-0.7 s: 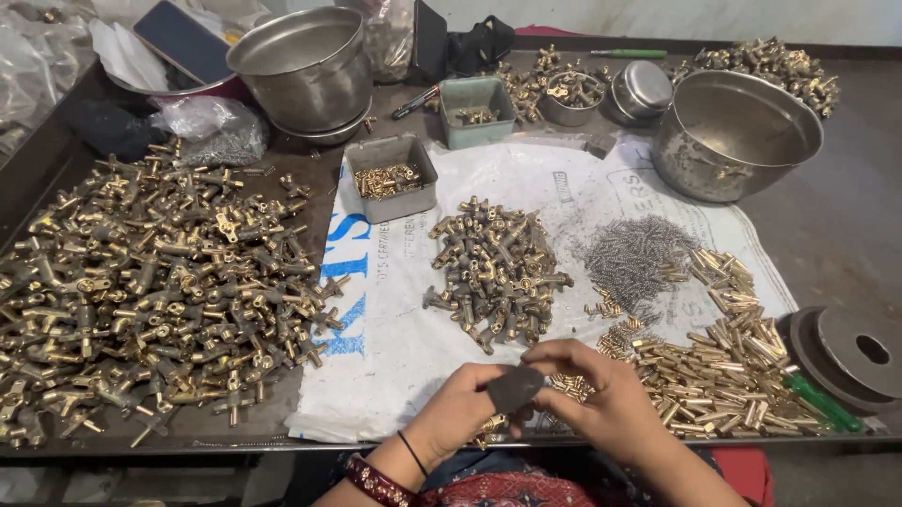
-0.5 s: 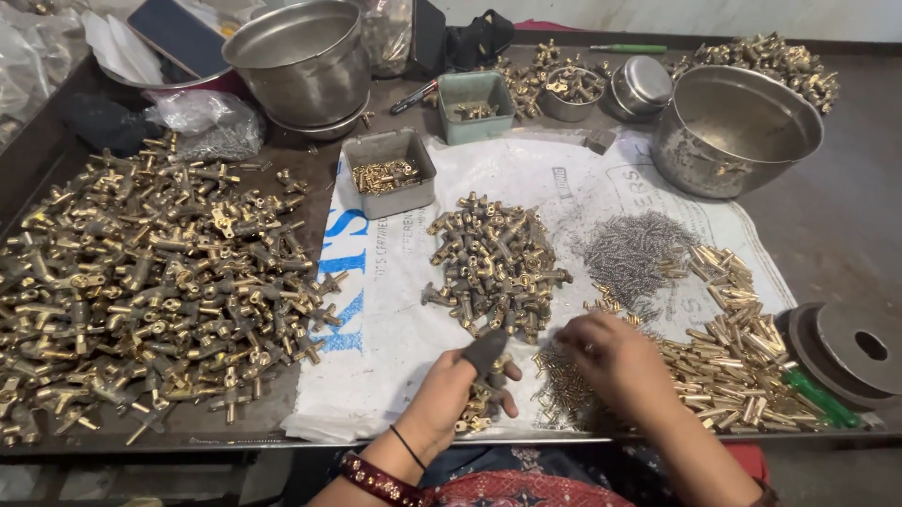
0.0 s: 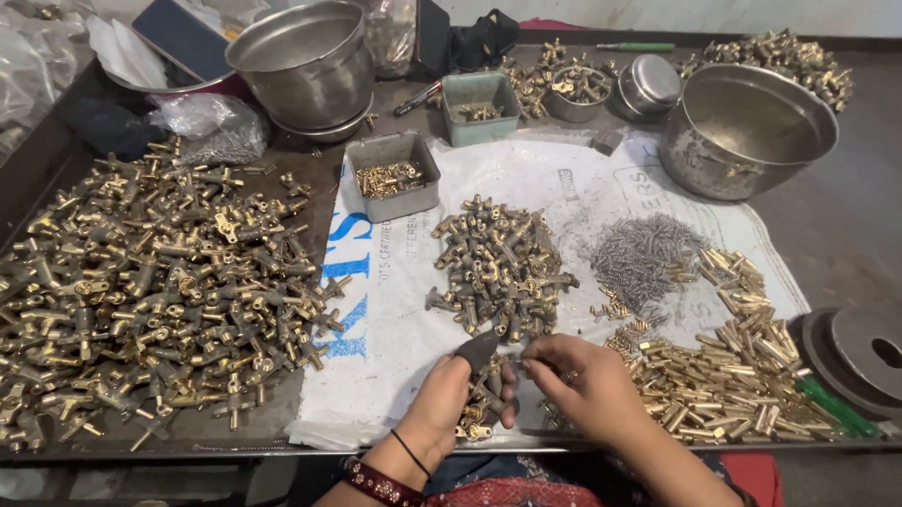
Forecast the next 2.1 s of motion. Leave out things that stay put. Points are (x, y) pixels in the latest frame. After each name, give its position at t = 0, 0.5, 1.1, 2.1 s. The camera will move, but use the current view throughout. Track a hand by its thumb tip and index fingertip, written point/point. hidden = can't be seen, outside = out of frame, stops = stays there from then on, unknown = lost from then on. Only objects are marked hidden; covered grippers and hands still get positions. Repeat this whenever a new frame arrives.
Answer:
left hand: (483, 343)/(506, 374) (486, 359)/(513, 374) (492, 347)/(512, 373) (488, 364)/(508, 383)
right hand: (534, 369)/(531, 350) (513, 383)/(517, 371) stops

